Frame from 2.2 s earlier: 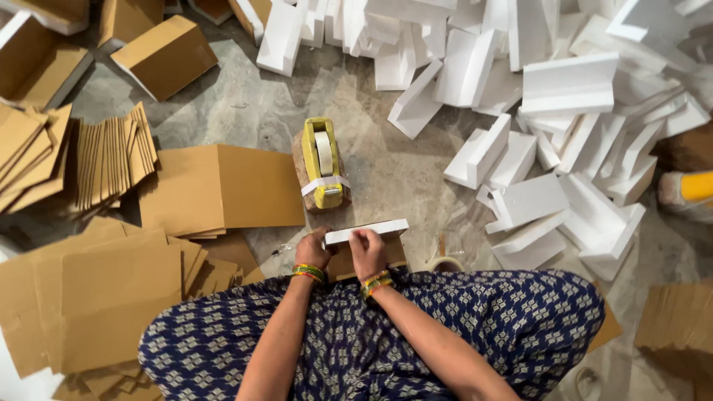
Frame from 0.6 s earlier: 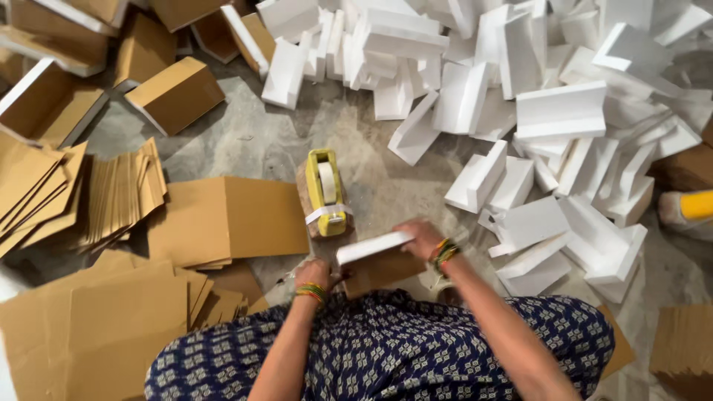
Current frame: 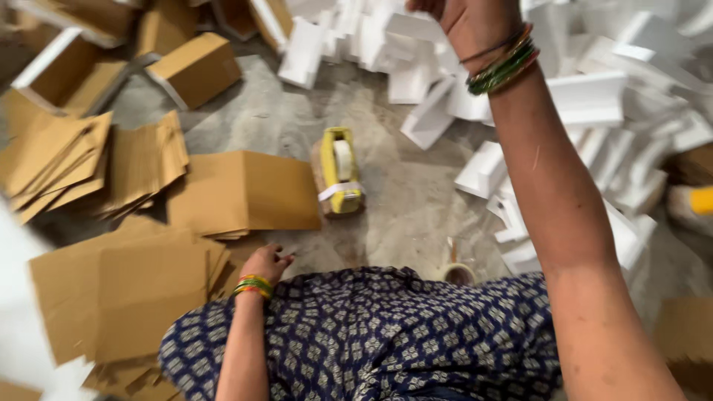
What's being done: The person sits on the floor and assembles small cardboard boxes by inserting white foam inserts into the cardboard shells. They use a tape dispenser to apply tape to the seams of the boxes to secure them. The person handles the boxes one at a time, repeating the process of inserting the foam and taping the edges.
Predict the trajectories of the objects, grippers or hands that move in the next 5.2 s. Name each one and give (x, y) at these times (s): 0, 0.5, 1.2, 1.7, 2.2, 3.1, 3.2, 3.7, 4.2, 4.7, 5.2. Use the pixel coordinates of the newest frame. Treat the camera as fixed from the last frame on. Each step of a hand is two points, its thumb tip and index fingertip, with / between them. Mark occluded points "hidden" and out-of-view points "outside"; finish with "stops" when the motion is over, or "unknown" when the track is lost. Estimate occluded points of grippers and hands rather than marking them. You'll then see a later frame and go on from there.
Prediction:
white L-shaped foam insert: (510, 216) (548, 226) (406, 235) (350, 248) (302, 234) (336, 218) (338, 218) (338, 225) (338, 226) (340, 224) (325, 244)
brown creased cardboard sheet: (281, 192) (283, 198) (258, 197) (261, 232) (349, 240) (339, 243) (340, 242) (342, 248) (341, 249) (341, 249) (412, 215)
left hand: (292, 258)/(279, 250) (293, 239)/(280, 233) (232, 224)/(232, 222) (284, 220)/(307, 225) (306, 242)/(316, 248) (307, 239)/(292, 237) (309, 238)/(290, 230) (313, 235)/(305, 219) (314, 236)/(304, 222) (310, 237)/(302, 222) (302, 236)/(298, 223)

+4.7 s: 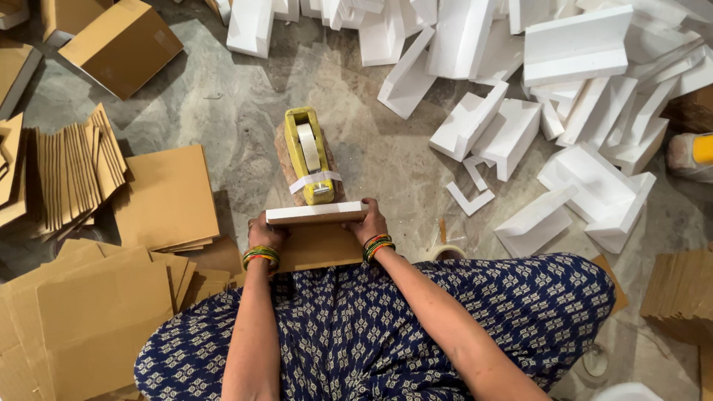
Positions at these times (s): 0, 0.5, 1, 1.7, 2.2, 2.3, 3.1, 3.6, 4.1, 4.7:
white L-shaped foam insert: (316, 213) (302, 237) (346, 255) (343, 256) (349, 266) (344, 261) (320, 243) (309, 240) stops
brown creased cardboard sheet: (319, 244) (390, 203) (368, 201) (347, 210) hidden hidden hidden hidden hidden hidden
left hand: (284, 231)/(274, 215) (275, 232)/(268, 218) (297, 253)/(298, 247) (296, 247)/(298, 236) (314, 262)/(314, 241) (311, 254)/(312, 239) (298, 237)/(280, 222) (286, 246)/(250, 222) (113, 383)/(97, 356) (130, 363)/(87, 339)
right hand: (343, 226)/(362, 206) (429, 203)/(427, 191) (410, 228)/(404, 206) (398, 261)/(385, 210) (390, 255)/(382, 230) (384, 251)/(378, 224) (335, 222)/(326, 209) (334, 226)/(327, 212) (328, 229)/(324, 212) (328, 228)/(324, 212)

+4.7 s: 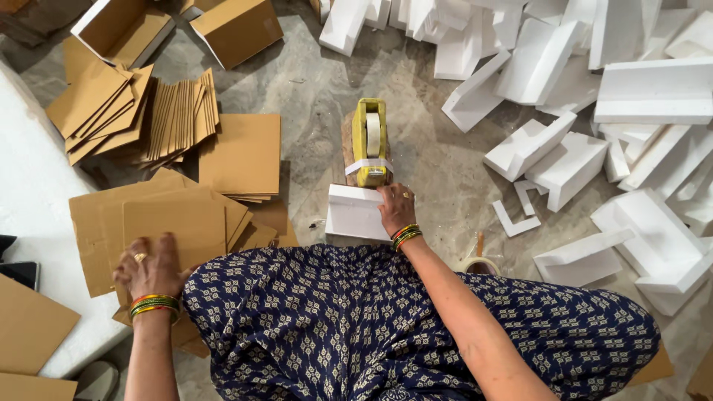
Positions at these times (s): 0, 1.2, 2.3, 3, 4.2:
white L-shaped foam insert: (358, 212) (359, 211) (384, 215) (363, 197) (364, 212)
large brown creased cardboard sheet: (174, 247) (184, 271) (333, 212) (369, 219) (240, 207)
left hand: (193, 273)/(168, 243) (176, 204)/(191, 188) (302, 220)/(304, 206) (337, 211)/(331, 207) (192, 234)/(132, 222)
right hand: (378, 205)/(379, 188) (382, 205)/(380, 188) (390, 205)/(381, 187) (391, 207)/(387, 190) (404, 204)/(387, 188)

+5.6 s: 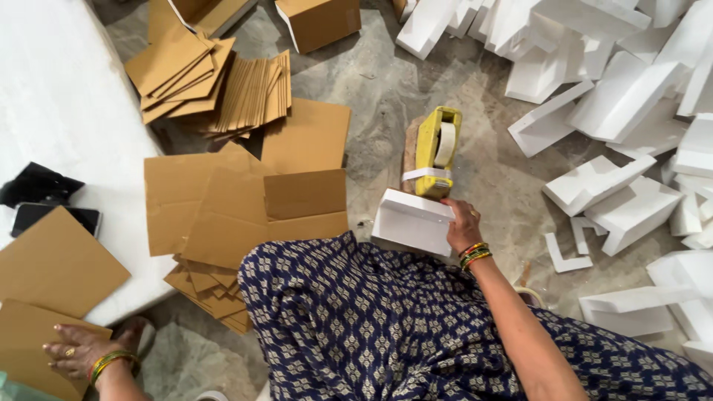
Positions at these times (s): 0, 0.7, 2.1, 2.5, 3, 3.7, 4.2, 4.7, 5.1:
white L-shaped foam insert: (413, 223) (416, 219) (453, 239) (425, 202) (419, 203) (424, 218) stops
large brown creased cardboard sheet: (306, 208) (306, 208) (306, 208) (306, 208) (306, 208) (293, 225) (257, 205) stops
brown creased cardboard sheet: (39, 351) (262, 199) (414, 229) (423, 227) (421, 233) (374, 231) stops
small brown creased cardboard sheet: (308, 139) (308, 139) (308, 139) (308, 139) (308, 139) (308, 139) (319, 132) (318, 114) (236, 102)
left hand: (132, 318)/(51, 328) (191, 217)/(186, 214) (370, 217)/(373, 209) (374, 214)/(373, 201) (376, 211)/(376, 202) (271, 213)/(273, 209) (333, 171)/(311, 136) (328, 138)/(304, 118) (214, 137)/(212, 125)
right hand: (452, 221)/(443, 200) (457, 217)/(447, 197) (448, 220)/(445, 200) (443, 225)/(460, 195) (452, 228)/(454, 205) stops

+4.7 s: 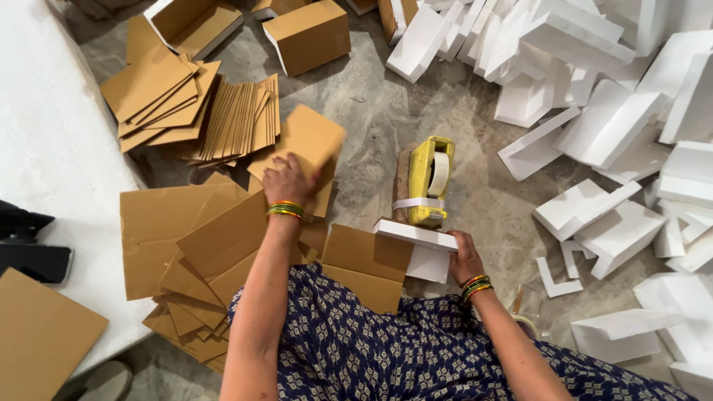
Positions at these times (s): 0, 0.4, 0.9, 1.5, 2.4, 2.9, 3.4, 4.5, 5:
brown creased cardboard sheet: (365, 267) (365, 267) (365, 267) (365, 267) (353, 285) (327, 279) (356, 272) stops
small brown creased cardboard sheet: (301, 150) (211, 146) (324, 200) (421, 297) (397, 296) (397, 296) (419, 272) (414, 265) (414, 271)
left hand: (312, 173)/(286, 154) (188, 182)/(186, 169) (309, 188)/(309, 194) (418, 273)/(410, 263) (327, 244)/(322, 227) (329, 249)/(314, 225) (386, 260)/(391, 249) (384, 216)/(381, 223) (376, 231)/(377, 233)

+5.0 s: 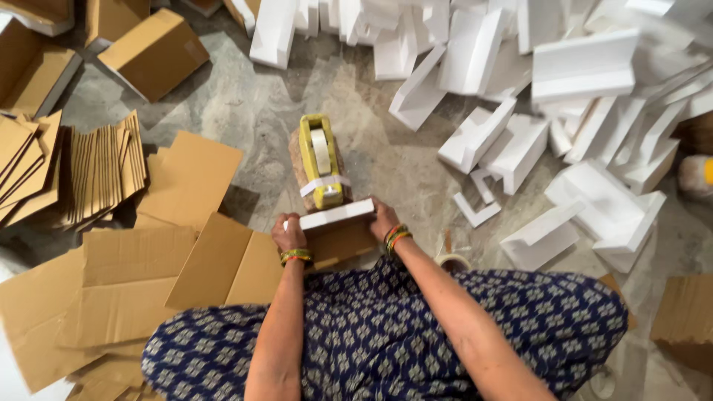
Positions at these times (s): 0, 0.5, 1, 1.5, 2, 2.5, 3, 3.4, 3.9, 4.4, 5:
white L-shaped foam insert: (332, 216) (317, 224) (324, 223) (315, 225) (306, 229) (304, 231) (306, 232) (305, 232) (309, 228) (312, 231) (353, 225)
small brown creased cardboard sheet: (339, 242) (320, 249) (328, 247) (324, 250) (320, 253) (319, 256) (317, 260) (322, 258) (322, 252) (325, 256) (354, 250)
left hand: (293, 217)/(296, 218) (238, 207)/(258, 208) (284, 204)/(289, 222) (325, 236)/(319, 214) (318, 240)/(313, 215) (319, 241)/(314, 220) (334, 244)/(313, 218) (337, 242)/(313, 218) (339, 242)/(318, 221) (335, 243)/(322, 221) (318, 242)/(314, 212)
right hand: (365, 219)/(361, 204) (347, 226)/(351, 212) (347, 227)/(346, 209) (340, 228)/(342, 209) (327, 175)/(329, 176) (341, 253)/(343, 243) (340, 245)/(342, 240) (361, 218)/(362, 214) (340, 209)/(343, 211) (349, 236)/(349, 214) (383, 230)/(385, 213)

